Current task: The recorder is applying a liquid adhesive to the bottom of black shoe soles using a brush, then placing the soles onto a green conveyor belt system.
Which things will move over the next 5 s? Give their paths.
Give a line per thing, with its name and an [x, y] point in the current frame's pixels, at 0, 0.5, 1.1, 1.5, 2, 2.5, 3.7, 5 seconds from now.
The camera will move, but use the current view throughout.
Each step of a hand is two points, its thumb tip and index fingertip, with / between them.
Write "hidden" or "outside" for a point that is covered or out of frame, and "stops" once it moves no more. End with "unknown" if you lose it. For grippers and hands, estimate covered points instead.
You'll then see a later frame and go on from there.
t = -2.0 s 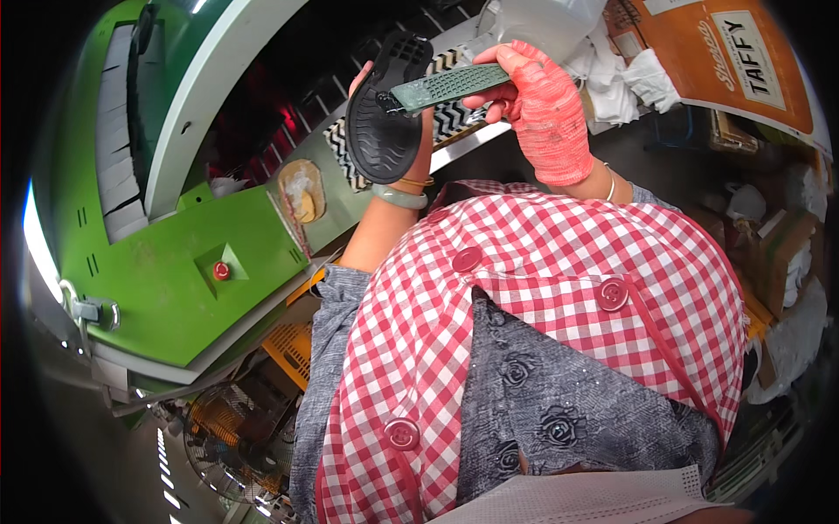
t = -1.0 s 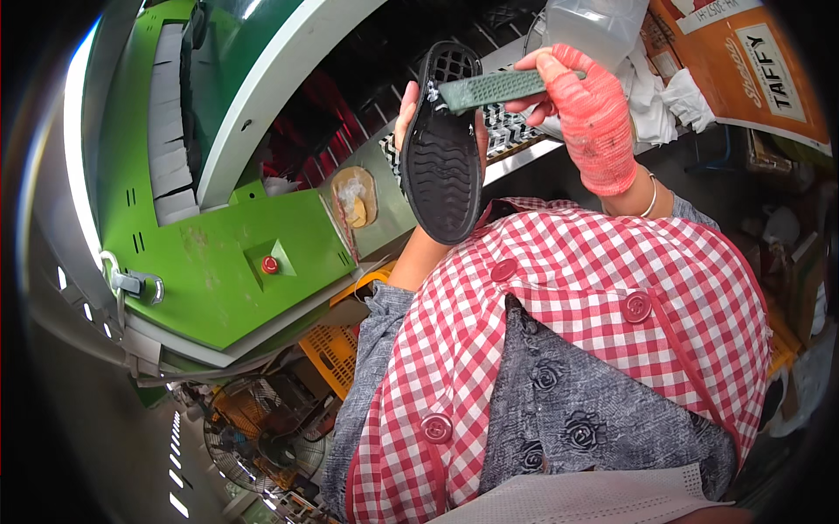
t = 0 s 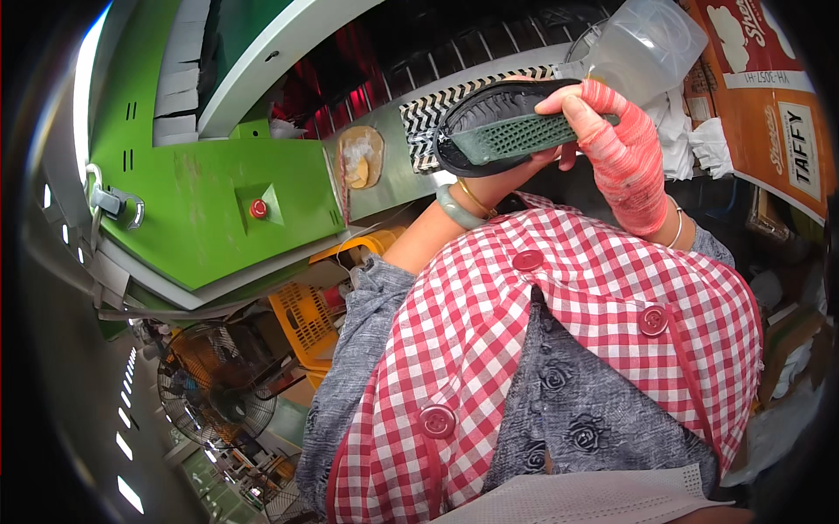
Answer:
green-handled glue brush: [518, 136] [521, 102] [544, 113] [580, 105] [562, 84] [554, 115] [576, 93] [568, 86]
black shoe sole: [505, 121] [521, 142] [522, 146] [516, 117] [521, 101] [515, 92] [516, 92] [514, 84]
left hand: [563, 151]/[547, 102] [553, 191]/[558, 120] [533, 190]/[550, 137] [519, 139]/[535, 109] [462, 100]/[525, 112] [460, 89]/[513, 92] [474, 88]/[509, 70] [478, 87]/[523, 90]
right hand: [570, 108]/[545, 109] [552, 58]/[537, 76] [575, 75]/[558, 90] [615, 76]/[596, 89] [609, 66]/[585, 70] [592, 92]/[572, 99] [601, 77]/[599, 61] [599, 98]/[592, 87]

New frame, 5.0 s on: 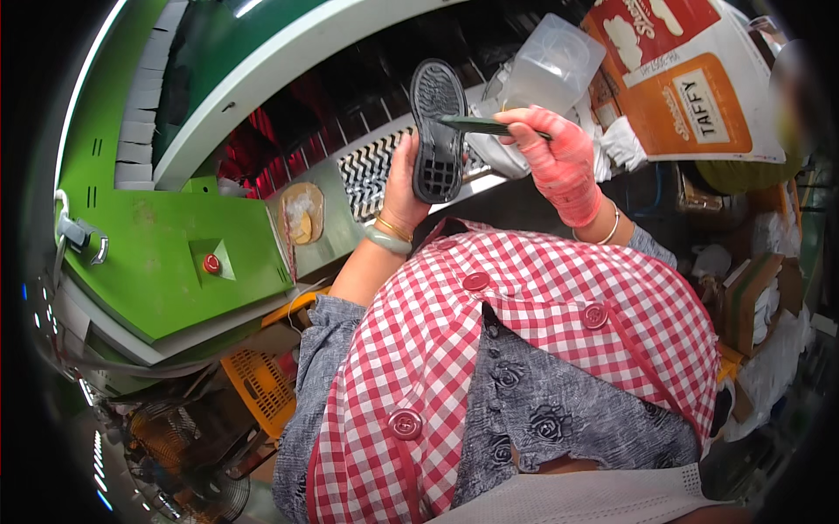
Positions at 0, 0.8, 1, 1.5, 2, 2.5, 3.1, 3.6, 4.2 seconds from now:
green-handled glue brush: [485, 126] [581, 91] [585, 89] [532, 42] [536, 94] [540, 127] [536, 115] [530, 124] [492, 126]
black shoe sole: [438, 131] outside outside outside hidden hidden hidden hidden hidden
black shoe sole: hidden [175, 100] [175, 97] [177, 76] [389, 153] [435, 163] [443, 170] [440, 175] [452, 153]
left hand: [407, 137]/[449, 135] outside [204, 46]/[183, 58] [254, 26]/[235, 23] [413, 164]/[410, 130] [417, 171]/[430, 147] [428, 175]/[433, 154] [416, 172]/[435, 160] [391, 157]/[442, 138]
right hand: [514, 132]/[507, 123] [632, 115]/[610, 98] [621, 108]/[610, 92] [577, 50]/[561, 46] [571, 87]/[558, 85] [556, 119]/[555, 119] [551, 110]/[551, 110] [551, 119]/[547, 119] [529, 104]/[513, 108]

